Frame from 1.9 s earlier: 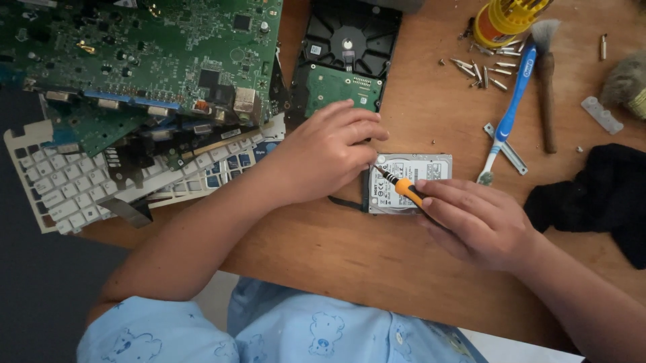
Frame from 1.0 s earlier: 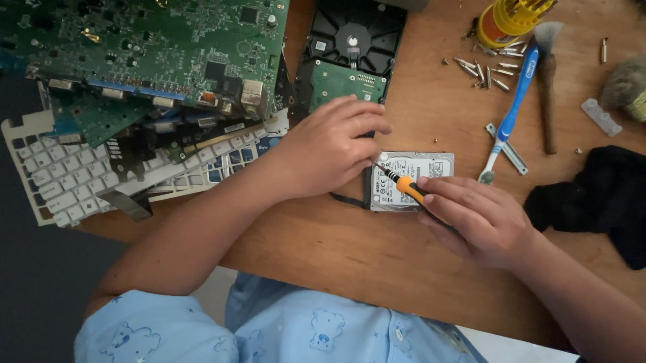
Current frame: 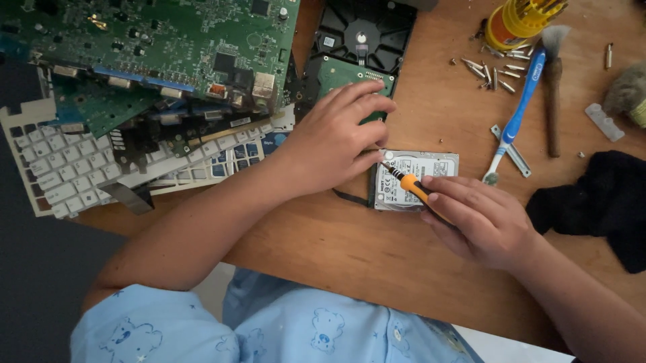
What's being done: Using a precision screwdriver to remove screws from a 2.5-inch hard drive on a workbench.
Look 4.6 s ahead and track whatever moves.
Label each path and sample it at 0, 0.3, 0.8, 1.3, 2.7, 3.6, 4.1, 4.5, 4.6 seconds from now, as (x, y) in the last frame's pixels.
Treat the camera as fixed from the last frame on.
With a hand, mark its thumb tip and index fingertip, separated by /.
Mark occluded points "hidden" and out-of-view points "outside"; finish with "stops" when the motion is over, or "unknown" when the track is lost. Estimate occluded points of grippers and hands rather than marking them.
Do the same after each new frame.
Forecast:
orange and black precision screwdriver: (420, 191) (419, 188) (416, 187) (440, 166) (443, 156) (436, 160) (421, 160) (421, 165) (419, 166)
right hand: (425, 216)/(433, 198) (424, 214)/(431, 196) (422, 211)/(432, 193) (452, 183)/(469, 165) (453, 155)/(462, 144) (441, 169)/(461, 141) (424, 172)/(442, 137) (424, 176)/(425, 149) (423, 178)/(431, 146)

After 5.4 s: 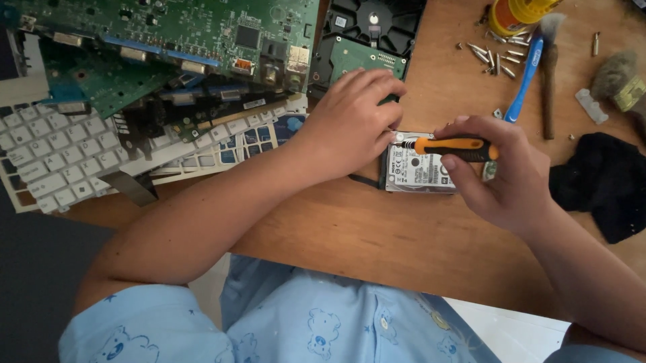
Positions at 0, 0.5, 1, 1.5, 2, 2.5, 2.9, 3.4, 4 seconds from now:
orange and black precision screwdriver: (443, 147) (443, 148) (443, 147) (442, 146) (437, 150) (441, 131) (434, 131) (423, 134) (423, 116)
left hand: (391, 128)/(386, 128) (389, 128)/(387, 127) (389, 129)/(386, 127) (391, 129)/(385, 128) (390, 129)/(386, 127) (382, 135)/(389, 126) (381, 159)/(391, 130) (386, 165)/(390, 133) (388, 167)/(391, 132)
right hand: (447, 159)/(463, 129) (448, 159)/(464, 128) (447, 160)/(464, 128) (447, 160)/(465, 129) (440, 170)/(455, 131) (459, 147)/(464, 90) (425, 145)/(442, 110) (411, 149)/(422, 116) (443, 130)/(430, 61)

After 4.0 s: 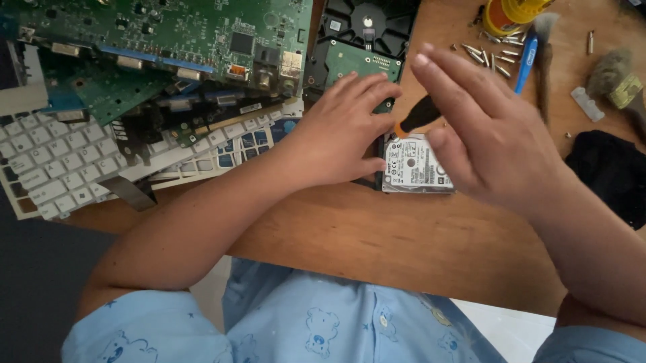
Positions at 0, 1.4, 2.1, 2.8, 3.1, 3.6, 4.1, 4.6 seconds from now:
left hand: (385, 168)/(387, 134) (385, 168)/(389, 134) (385, 170)/(385, 134) (383, 168)/(387, 130) (385, 166)/(390, 132) (383, 167)/(382, 137) (382, 163)/(382, 135) (384, 165)/(402, 120)
right hand: (435, 132)/(422, 63) (400, 137)/(408, 95) (433, 129)/(408, 57) (435, 136)/(397, 91) (404, 137)/(417, 115) (408, 138)/(421, 121) (396, 141)/(427, 130) (406, 129)/(407, 98)

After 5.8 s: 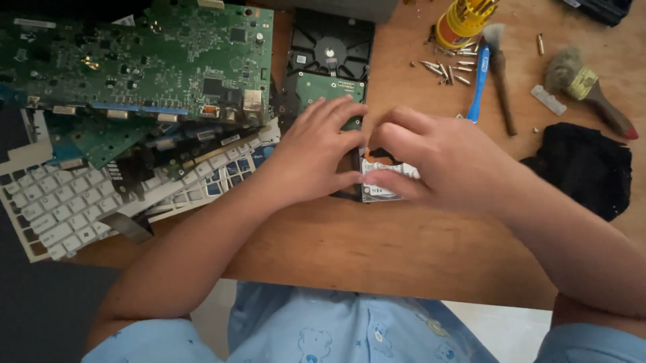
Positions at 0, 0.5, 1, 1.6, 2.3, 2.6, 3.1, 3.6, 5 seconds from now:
orange and black precision screwdriver: (378, 153) (380, 145) (388, 145) (387, 147) (504, 99) (507, 107) (501, 108) (500, 108) (434, 175)
left hand: (363, 178)/(359, 151) (361, 180)/(357, 157) (361, 181)/(366, 146) (362, 183)/(358, 155) (383, 208)/(388, 157) (401, 137)/(407, 142) (403, 131)/(407, 139) (399, 185)/(393, 184) (377, 194)/(377, 191)
right hand: (368, 179)/(387, 153) (361, 160)/(388, 140) (393, 159)/(377, 134) (378, 165)/(389, 142) (522, 77)/(528, 80) (524, 88)/(523, 85) (518, 87)/(520, 87) (516, 88)/(522, 88) (438, 172)/(442, 166)

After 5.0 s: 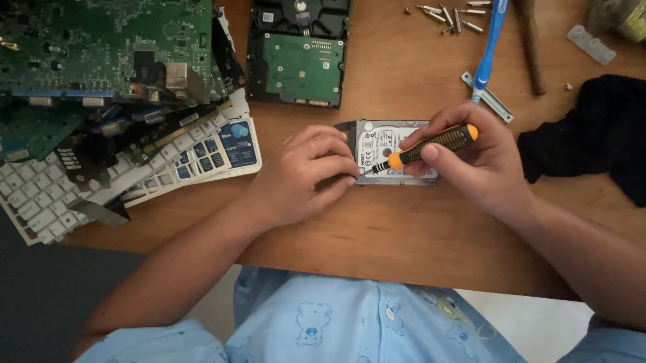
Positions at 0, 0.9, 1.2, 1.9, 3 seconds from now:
orange and black precision screwdriver: (419, 151) (415, 157) (414, 157) (424, 163) (412, 180)
right hand: (423, 148)/(428, 140) (417, 158)/(422, 146) (416, 161)/(423, 145) (429, 161)/(440, 146) (416, 188)/(426, 166)

